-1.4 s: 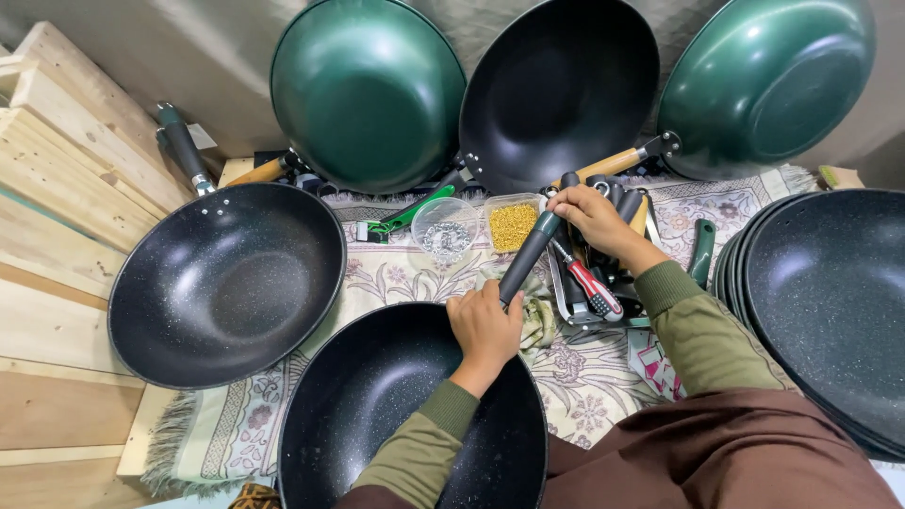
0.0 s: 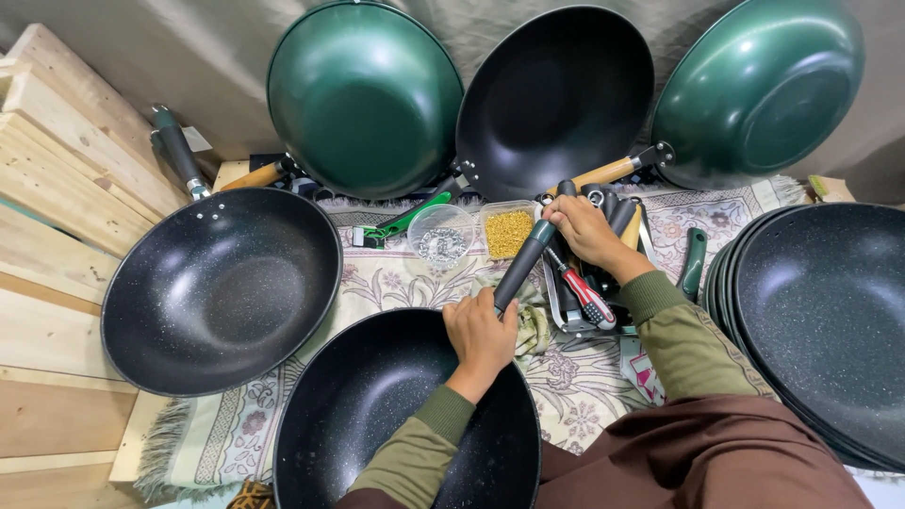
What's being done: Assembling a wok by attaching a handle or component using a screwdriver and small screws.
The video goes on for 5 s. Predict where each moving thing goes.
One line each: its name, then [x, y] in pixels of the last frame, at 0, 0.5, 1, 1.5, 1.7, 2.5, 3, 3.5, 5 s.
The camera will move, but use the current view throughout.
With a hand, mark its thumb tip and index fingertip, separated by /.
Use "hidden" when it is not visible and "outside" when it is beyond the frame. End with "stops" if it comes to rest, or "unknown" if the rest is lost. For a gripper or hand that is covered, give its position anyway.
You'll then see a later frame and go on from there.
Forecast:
black speckled wok with gray-green handle: [407, 421] [406, 422] [406, 421] [412, 415] [418, 406] [423, 390] stops
left hand: [516, 304]/[497, 302] [516, 304]/[496, 303] [516, 304]/[496, 301] [521, 295]/[503, 295] [529, 289]/[510, 287] [499, 228]/[496, 231] [498, 226]/[499, 237] [506, 220]/[500, 221] [503, 207]/[508, 200]
right hand: [549, 213]/[548, 218] [550, 211]/[550, 218] [549, 211]/[549, 218] [553, 204]/[554, 208] [559, 194]/[563, 207] [512, 218]/[515, 223] [511, 225]/[516, 230] [520, 216]/[517, 217] [512, 219]/[514, 214]

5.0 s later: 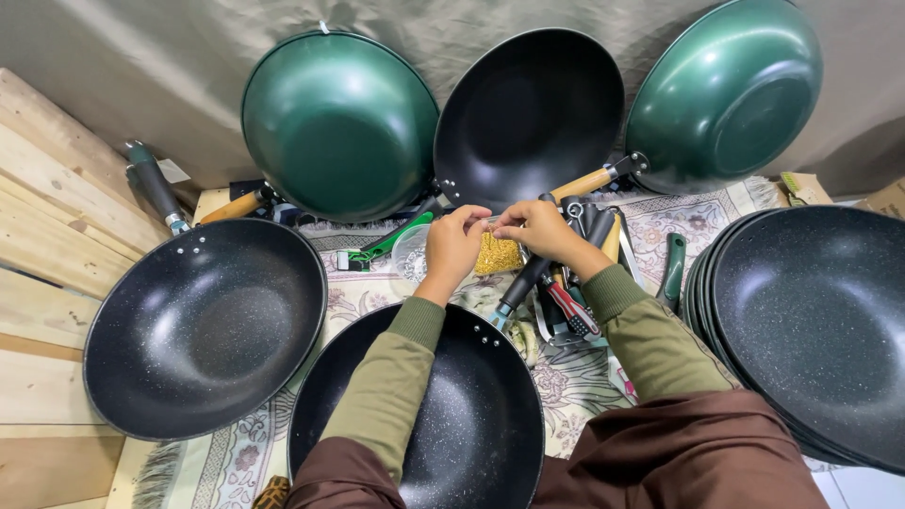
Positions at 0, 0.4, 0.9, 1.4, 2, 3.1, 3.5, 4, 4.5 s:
thin clear plastic tag fastener: [489, 222] [490, 222] [485, 226] [487, 227] [523, 226] [625, 258] [615, 251] [606, 248] [614, 241]
left hand: [485, 224]/[490, 217] [480, 227]/[483, 215] [473, 228]/[470, 214] [469, 229]/[465, 212] [479, 232]/[470, 212] [641, 296]/[638, 289] [656, 357]/[655, 357] [666, 352]/[669, 356] [610, 322]/[607, 311]
right hand: [495, 235]/[497, 229] [497, 234]/[498, 228] [497, 230]/[498, 225] [497, 229]/[497, 223] [529, 238]/[529, 232] [626, 224]/[634, 230] [626, 227]/[636, 230] [623, 226]/[629, 229] [620, 224]/[620, 225]

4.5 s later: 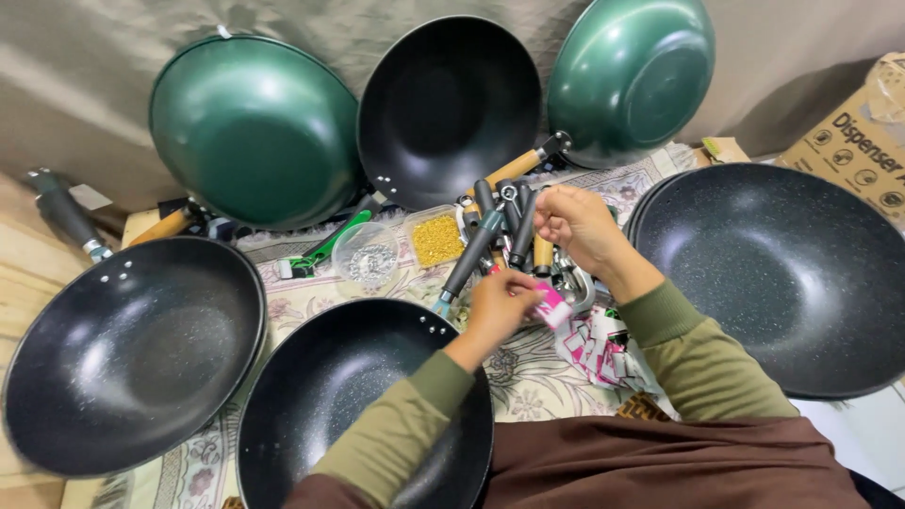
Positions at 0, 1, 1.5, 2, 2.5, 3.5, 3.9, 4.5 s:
pink and white label tag: [550, 304] [432, 317] stops
thin clear plastic tag fastener: [533, 221] [418, 302] stops
left hand: [541, 297]/[538, 287] [423, 308]/[415, 292] [427, 313]/[421, 295] [429, 315]/[422, 293] [430, 314]/[422, 291] stops
right hand: [536, 204]/[537, 204] [424, 305]/[419, 297] [428, 299]/[421, 296] stops

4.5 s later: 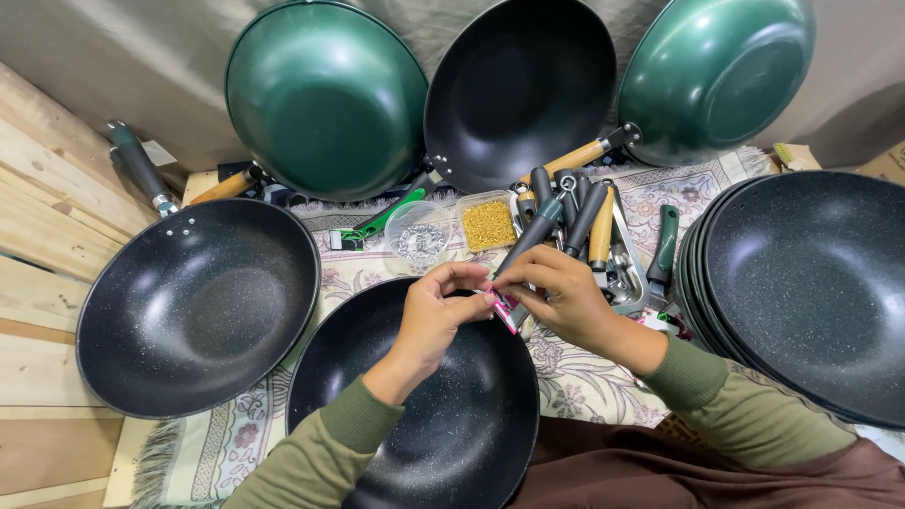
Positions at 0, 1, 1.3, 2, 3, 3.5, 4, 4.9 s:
pink and white label tag: [505, 311] [505, 315] [507, 316] [482, 285] [470, 277] [476, 302] [480, 303] [486, 293]
left hand: [496, 297]/[486, 273] [495, 296]/[492, 277] [497, 294]/[490, 276] [471, 287]/[467, 265] [458, 284]/[454, 261] [457, 288]/[460, 264] [463, 285]/[458, 270] [481, 288]/[476, 278]
right hand: [502, 284]/[495, 283] [501, 287]/[496, 281] [503, 287]/[498, 281] [504, 277]/[502, 274] [511, 268]/[508, 264] [504, 273]/[505, 269] [502, 280]/[497, 274] [502, 282]/[495, 275]

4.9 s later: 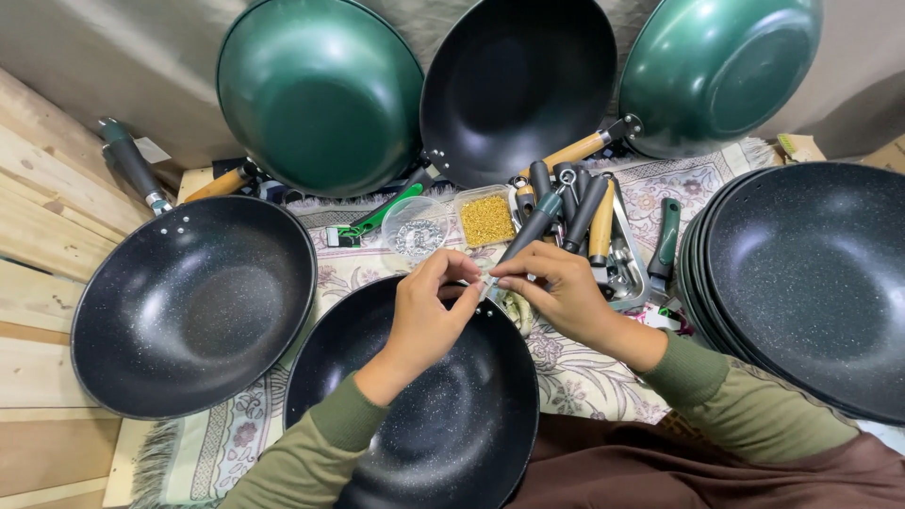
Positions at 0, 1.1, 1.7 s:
pink and white label tag: [484, 290] [522, 270] [578, 217]
thin clear plastic tag fastener: [486, 277] [505, 251] [562, 192]
left hand: [478, 285]/[473, 275] [509, 263]/[489, 255] [541, 198]/[539, 189]
right hand: [499, 279]/[492, 271] [512, 246]/[512, 241] [578, 198]/[579, 197]

